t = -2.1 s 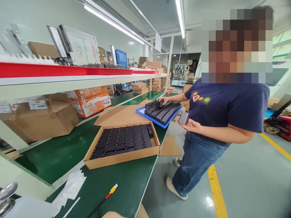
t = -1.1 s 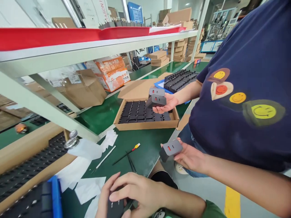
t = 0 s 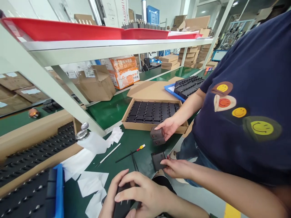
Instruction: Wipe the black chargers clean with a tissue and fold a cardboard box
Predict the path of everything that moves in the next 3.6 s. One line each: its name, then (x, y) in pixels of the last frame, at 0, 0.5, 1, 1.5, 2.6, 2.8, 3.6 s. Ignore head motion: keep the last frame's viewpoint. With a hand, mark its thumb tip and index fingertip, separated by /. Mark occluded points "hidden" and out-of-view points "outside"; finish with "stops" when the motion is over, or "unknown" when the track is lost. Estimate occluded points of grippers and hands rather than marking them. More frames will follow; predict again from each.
black charger with plug prongs: (124, 206) (114, 217) (112, 212) (114, 210) (111, 205) (104, 206) (78, 215)
pair of dark gray chargers: (157, 136) (157, 136) (157, 136) (157, 136) (156, 142) (158, 140) (161, 140)
left hand: (128, 190)/(127, 171) (124, 205)/(119, 180) (122, 202)/(118, 178) (124, 204)/(120, 177) (117, 201)/(115, 178) (111, 198)/(110, 179) (91, 200)/(89, 185)
right hand: outside/(113, 200) outside/(107, 203) outside/(107, 198) outside/(110, 197) (154, 146)/(158, 135) (154, 146)/(161, 135) (158, 144)/(164, 134)

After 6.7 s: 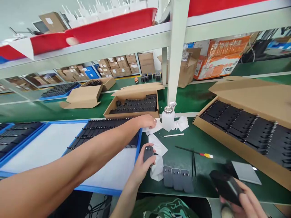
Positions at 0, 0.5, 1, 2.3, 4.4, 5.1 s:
black charger with plug prongs: (148, 154) (149, 154) (148, 155) (182, 179) (188, 179) (204, 186)
single dark gray charger: hidden (214, 181) (215, 178) (224, 175) stops
left hand: (155, 155)/(154, 147) (155, 154)/(154, 147) (155, 155)/(153, 147) (201, 202)/(180, 152) (198, 191)/(187, 149) (210, 204)/(202, 167)

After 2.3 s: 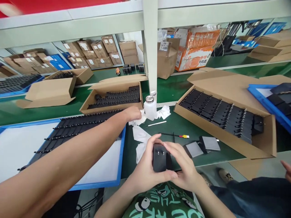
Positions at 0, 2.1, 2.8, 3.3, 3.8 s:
black charger with plug prongs: (159, 157) (165, 157) (176, 158) (175, 158) (168, 156)
left hand: (174, 172)/(159, 135) (173, 164)/(165, 133) (181, 171)/(174, 143) (182, 172)/(171, 142) (171, 167)/(164, 140)
right hand: (169, 172)/(164, 145) (167, 177)/(172, 144) (178, 166)/(180, 142) (177, 167)/(177, 142) (171, 165)/(171, 140)

